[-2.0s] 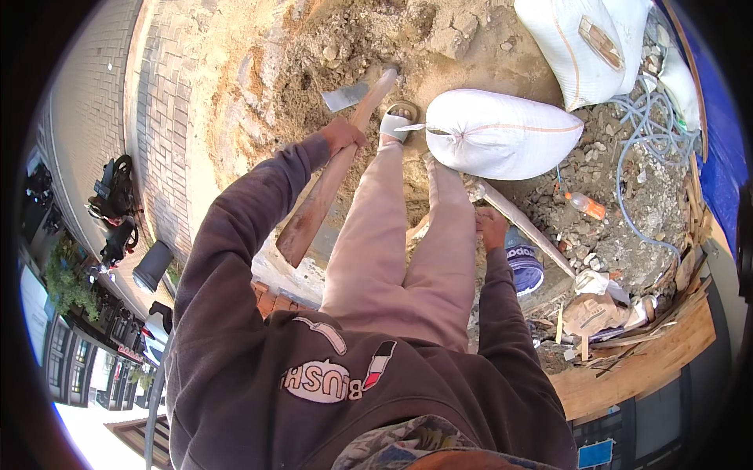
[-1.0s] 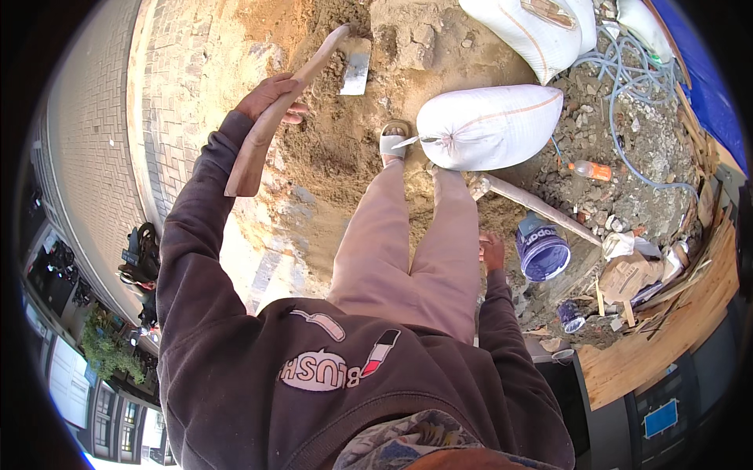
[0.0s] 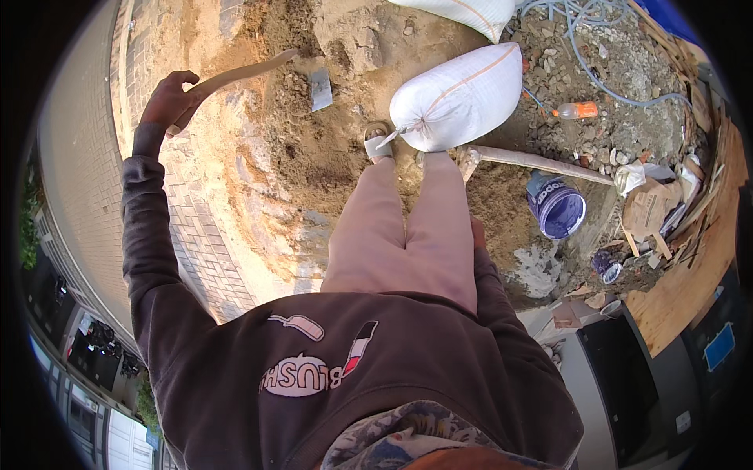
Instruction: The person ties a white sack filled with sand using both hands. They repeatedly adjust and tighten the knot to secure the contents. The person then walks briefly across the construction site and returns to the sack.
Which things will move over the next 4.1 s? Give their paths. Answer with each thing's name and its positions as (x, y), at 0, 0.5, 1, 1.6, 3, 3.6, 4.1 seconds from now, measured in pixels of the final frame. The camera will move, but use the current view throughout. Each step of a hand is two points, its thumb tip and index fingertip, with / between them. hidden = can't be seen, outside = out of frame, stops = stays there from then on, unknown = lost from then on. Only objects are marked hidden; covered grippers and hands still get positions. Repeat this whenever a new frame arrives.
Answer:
white sand sack with orange stripe: (456, 99) (456, 99) (456, 99) (456, 99) (456, 99) (427, 120) (429, 121)
left hand: (196, 93)/(194, 81) (177, 86)/(173, 83) (273, 140)/(275, 123) (324, 185)/(323, 171) (409, 123)/(404, 121) (418, 129)/(423, 122) (430, 118)/(430, 118)
right hand: (461, 220)/(460, 218) (461, 246)/(455, 240) (456, 247)/(452, 241) (454, 244)/(450, 236) (384, 146)/(386, 144) (387, 148)/(390, 141) (384, 133)/(383, 132)

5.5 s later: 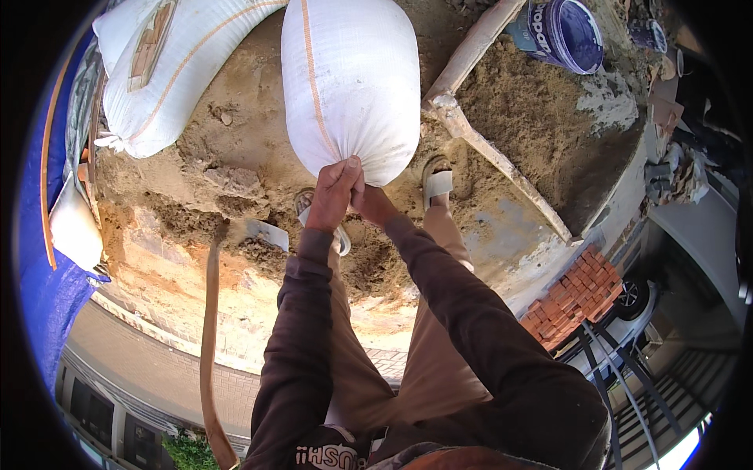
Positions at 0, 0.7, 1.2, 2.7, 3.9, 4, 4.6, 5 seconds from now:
white sand sack with orange stripe: (351, 88) (348, 108) (342, 135) (370, 176) stops
left hand: (354, 156)/(358, 189) (309, 171)/(324, 204) (290, 238)/(307, 262) (347, 382)/(351, 379) (378, 370)/(380, 367) (387, 370)/(389, 368) stops
right hand: (349, 200)/(345, 202) (363, 211)/(360, 216) (362, 243)/(363, 245) (534, 249)/(528, 250) (541, 239)/(538, 238) (533, 256)/(530, 255) (513, 308)/(509, 307) (495, 311)/(492, 312)

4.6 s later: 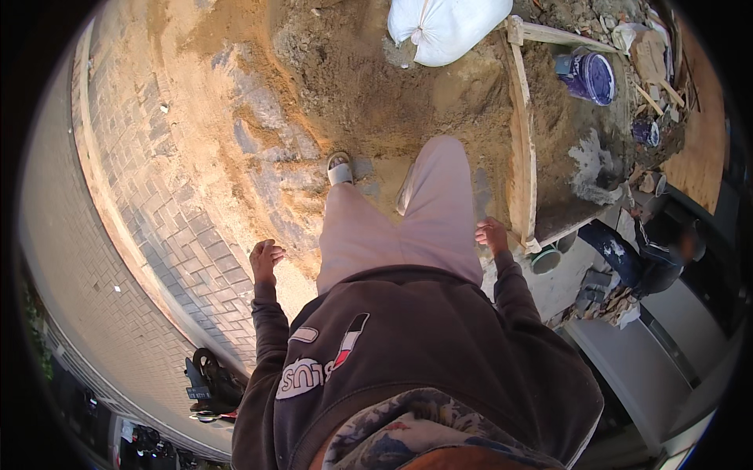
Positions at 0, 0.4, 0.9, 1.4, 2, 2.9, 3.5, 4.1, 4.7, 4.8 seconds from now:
white sand sack with orange stripe: (448, 23) (448, 23) (448, 23) (448, 23) (448, 23) (448, 23) (432, 35) (443, 37) stops
left hand: (269, 243)/(273, 243) (267, 233)/(268, 234) (320, 206)/(321, 208) (242, 202)/(245, 204) (276, 200)/(278, 203) (405, 42)/(399, 38) (411, 47)/(417, 44) (406, 30)/(406, 26) (401, 32)/(399, 33) (403, 33)/(400, 33)
right hand: (482, 230)/(478, 227) (454, 233)/(449, 234) (478, 210)/(475, 214) (481, 141)/(476, 140) (426, 76)/(426, 75) (468, 43)/(461, 41) (467, 46)/(460, 45) (456, 47)/(450, 46) stops

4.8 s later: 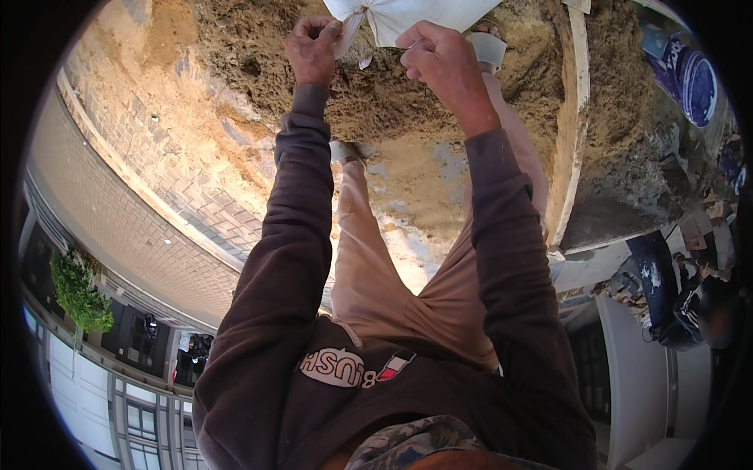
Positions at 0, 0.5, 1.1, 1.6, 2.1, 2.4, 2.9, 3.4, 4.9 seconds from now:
white sand sack with orange stripe: (409, 13) (415, 15) (430, 19) (411, 22) (416, 20) (417, 20) (443, 11) (422, 11) (426, 10)
left hand: (336, 23)/(333, 24) (341, 28)/(338, 27) (344, 27)/(358, 6) (346, 4)/(340, 6) (327, 14)/(334, 9) (338, 10)/(335, 9) outside (347, 15)/(345, 19) (395, 20)/(390, 13)
right hand: (411, 53)/(405, 46) (410, 52)/(402, 45) (415, 34)/(415, 38) (414, 31)/(413, 39) (416, 31)/(411, 36) (414, 31)/(409, 36) (407, 40)/(401, 41) (356, 37)/(356, 40) (363, 55)/(368, 48)

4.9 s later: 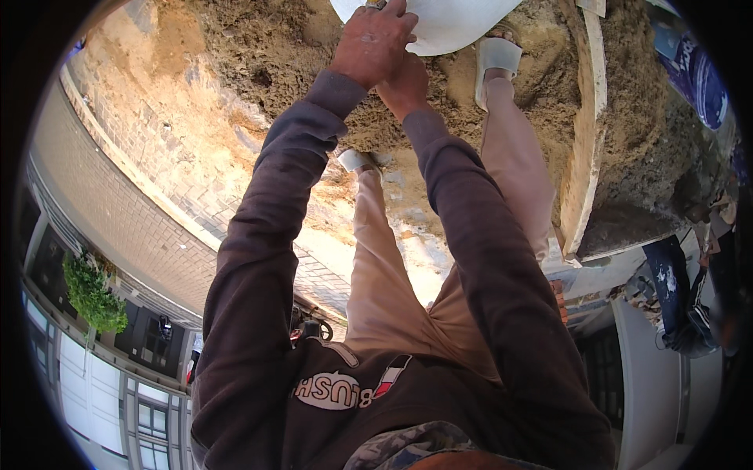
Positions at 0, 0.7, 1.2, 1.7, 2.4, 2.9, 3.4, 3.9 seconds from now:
white sand sack with orange stripe: (441, 19) (416, 15) (427, 25) (429, 25) (435, 19) stops
left hand: (409, 28)/(402, 21) (371, 39)/(374, 42) (372, 38)/(374, 38) (379, 38)/(382, 37) (355, 28)/(357, 30) stops
right hand: (377, 64)/(381, 57) (401, 22)/(411, 21) (381, 52)/(378, 51) (377, 49)/(383, 54) (398, 55)/(397, 52) (388, 55)/(388, 56) (383, 57)/(385, 58) (388, 41)/(384, 39)

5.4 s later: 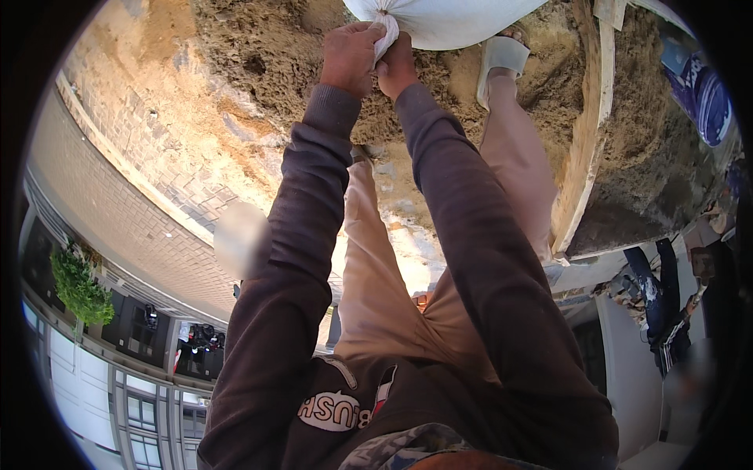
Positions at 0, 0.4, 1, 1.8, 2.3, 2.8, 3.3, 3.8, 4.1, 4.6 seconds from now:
white sand sack with orange stripe: (447, 18) (454, 12) outside outside outside (492, 5) (491, 5) (475, 16) (475, 20) (472, 28)
left hand: (386, 36)/(384, 28) (386, 28)/(376, 25) (422, 59)/(419, 53) (398, 36)/(396, 33) (376, 27)/(379, 24) (373, 21)/(376, 20) (372, 19)/(377, 22) (377, 16)/(376, 16) (364, 12)/(369, 15) (360, 9)/(371, 13)
right hand: (381, 24)/(364, 26) (363, 31)/(344, 28) (420, 25)/(419, 26) (413, 24)/(401, 32) (398, 40)/(401, 31) (389, 8)/(388, 3) (402, 3)/(408, 9) (401, 12)/(403, 18) (405, 12)/(405, 17) (399, 16)/(402, 19)

